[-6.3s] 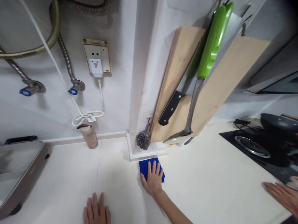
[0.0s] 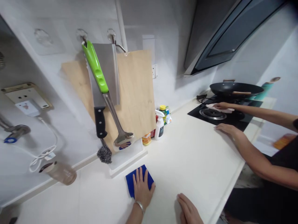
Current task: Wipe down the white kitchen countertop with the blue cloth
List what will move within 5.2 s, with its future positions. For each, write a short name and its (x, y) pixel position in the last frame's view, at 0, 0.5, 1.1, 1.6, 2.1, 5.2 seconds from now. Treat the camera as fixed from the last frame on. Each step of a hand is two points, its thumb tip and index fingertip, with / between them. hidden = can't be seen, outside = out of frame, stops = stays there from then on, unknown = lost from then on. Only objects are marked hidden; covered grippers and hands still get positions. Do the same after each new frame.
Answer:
blue cloth: (139, 182) (145, 168) (145, 168) (128, 209) (127, 222) (158, 165)
left hand: (152, 185)/(147, 172) (157, 165)/(149, 157) (158, 169)/(152, 158) (143, 216)/(139, 196) (103, 210)/(101, 200) (103, 205)/(99, 194)

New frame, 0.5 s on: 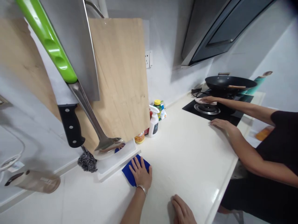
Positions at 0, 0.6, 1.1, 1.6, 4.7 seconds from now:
blue cloth: (136, 170) (137, 170) (117, 223) outside (150, 166)
left hand: (150, 166)/(141, 158) (150, 171)/(144, 159) outside/(129, 205) outside/(86, 212) (87, 218)/(84, 205)

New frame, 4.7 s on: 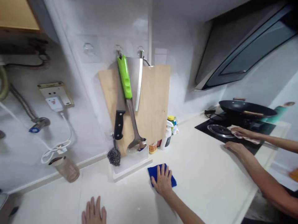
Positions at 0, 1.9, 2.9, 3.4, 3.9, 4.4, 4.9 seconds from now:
blue cloth: (162, 176) (102, 217) (102, 176) (101, 172) (107, 209) outside (116, 222)
left hand: (101, 210)/(99, 198) (92, 207)/(94, 203) (108, 176)/(109, 168) (108, 170)/(108, 163) (117, 211)/(115, 195) outside/(129, 217) (129, 222)/(130, 203)

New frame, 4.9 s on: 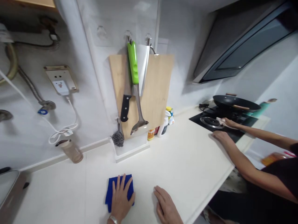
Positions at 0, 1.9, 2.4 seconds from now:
blue cloth: (120, 192) (106, 179) (138, 205)
left hand: (131, 192)/(131, 179) (114, 175)/(114, 166) (147, 216)/(153, 201)

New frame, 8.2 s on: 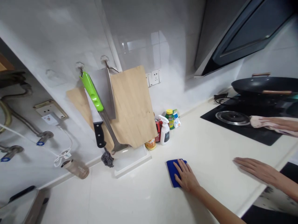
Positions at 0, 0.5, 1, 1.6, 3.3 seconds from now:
blue cloth: (178, 172) (174, 151) (169, 163) outside (164, 172)
right hand: (176, 174)/(174, 163) (169, 153)/(169, 146) (163, 165)/(163, 155) outside/(136, 218) (158, 175)/(158, 164)

